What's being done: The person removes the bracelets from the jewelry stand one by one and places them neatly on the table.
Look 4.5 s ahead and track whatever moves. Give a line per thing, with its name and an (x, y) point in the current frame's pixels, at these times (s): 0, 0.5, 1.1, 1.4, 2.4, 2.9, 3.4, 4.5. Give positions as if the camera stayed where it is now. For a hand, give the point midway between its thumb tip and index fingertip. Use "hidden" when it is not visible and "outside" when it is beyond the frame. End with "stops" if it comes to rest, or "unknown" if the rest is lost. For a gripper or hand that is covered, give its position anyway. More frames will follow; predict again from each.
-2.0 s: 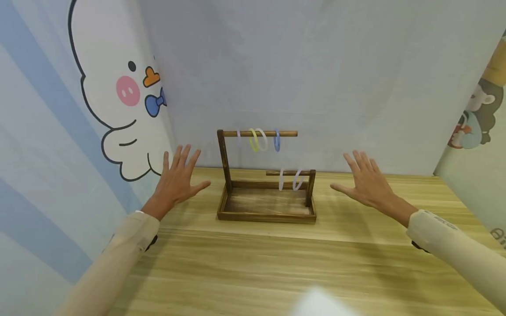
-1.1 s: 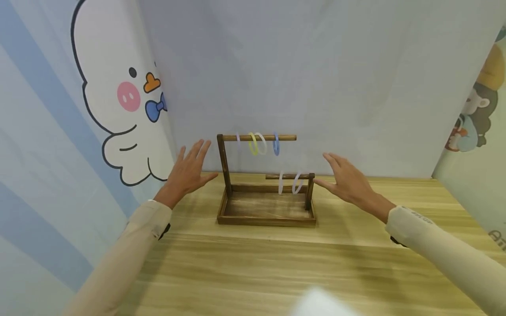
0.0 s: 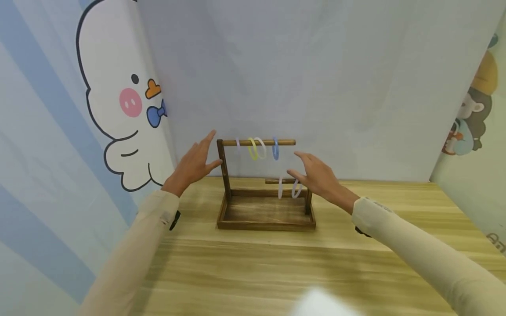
blue bracelet: (276, 149) (276, 149) (276, 149) (274, 149) (282, 150) (294, 150) (302, 154) (268, 174)
right hand: (286, 162) (278, 156) (272, 155) (271, 156) (281, 154) (293, 155) (302, 159) (271, 178)

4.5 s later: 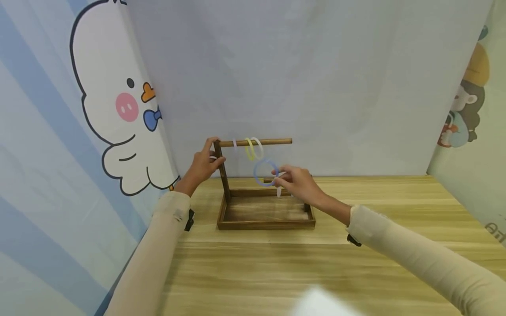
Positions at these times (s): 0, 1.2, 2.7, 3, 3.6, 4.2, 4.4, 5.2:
blue bracelet: (266, 173) (239, 220) (231, 240) stops
right hand: (269, 177) (245, 219) (239, 233) (239, 233) (238, 233) (242, 219) (243, 211) (249, 178)

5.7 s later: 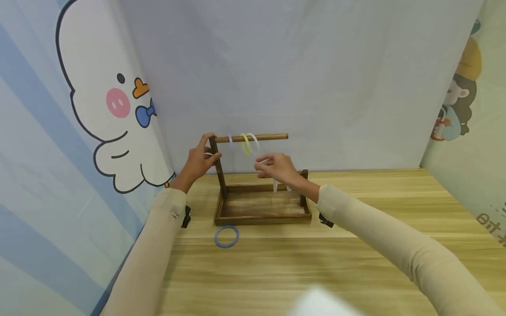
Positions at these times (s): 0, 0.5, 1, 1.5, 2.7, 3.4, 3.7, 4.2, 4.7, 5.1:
white bracelet: (253, 145) (253, 145) (253, 145) (253, 145) (252, 145) (259, 145) (263, 145) (272, 145) (278, 145) (288, 144)
right hand: (252, 163) (255, 158) (258, 150) (254, 148) (253, 148) (261, 147) (266, 147) (273, 147) (280, 147) (289, 147)

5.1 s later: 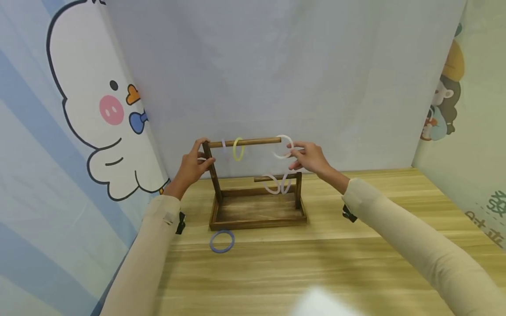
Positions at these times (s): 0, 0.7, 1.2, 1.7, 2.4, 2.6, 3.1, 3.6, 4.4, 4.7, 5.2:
white bracelet: (282, 147) (282, 154) (272, 161) (261, 169) (253, 182) (252, 188) (247, 202) (246, 215) (247, 231) stops
right hand: (283, 150) (283, 157) (274, 162) (264, 169) (257, 181) (256, 187) (253, 199) (251, 212) (251, 224) stops

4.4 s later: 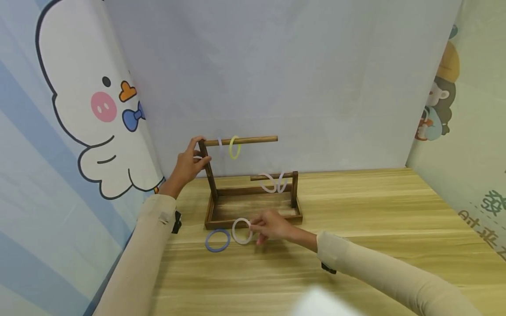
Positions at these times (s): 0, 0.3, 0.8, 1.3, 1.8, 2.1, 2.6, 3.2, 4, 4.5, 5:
right hand: (246, 224) (246, 223) (247, 225) (246, 227) (246, 227) (247, 227) (248, 227) (246, 221) (243, 201) (241, 186) (239, 183)

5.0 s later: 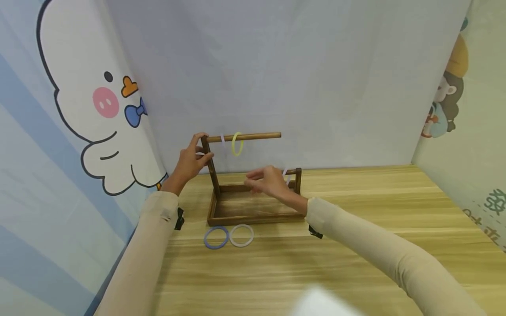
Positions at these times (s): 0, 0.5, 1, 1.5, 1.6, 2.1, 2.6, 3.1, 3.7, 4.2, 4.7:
yellow bracelet: (237, 144) (237, 144) (237, 144) (237, 144) (237, 144) (238, 144) (237, 144) (238, 144) (237, 145) (244, 145) (252, 144)
right hand: (243, 179) (239, 170) (236, 158) (232, 153) (231, 153) (229, 150) (229, 151) (233, 151) (238, 147) (245, 147) (254, 147)

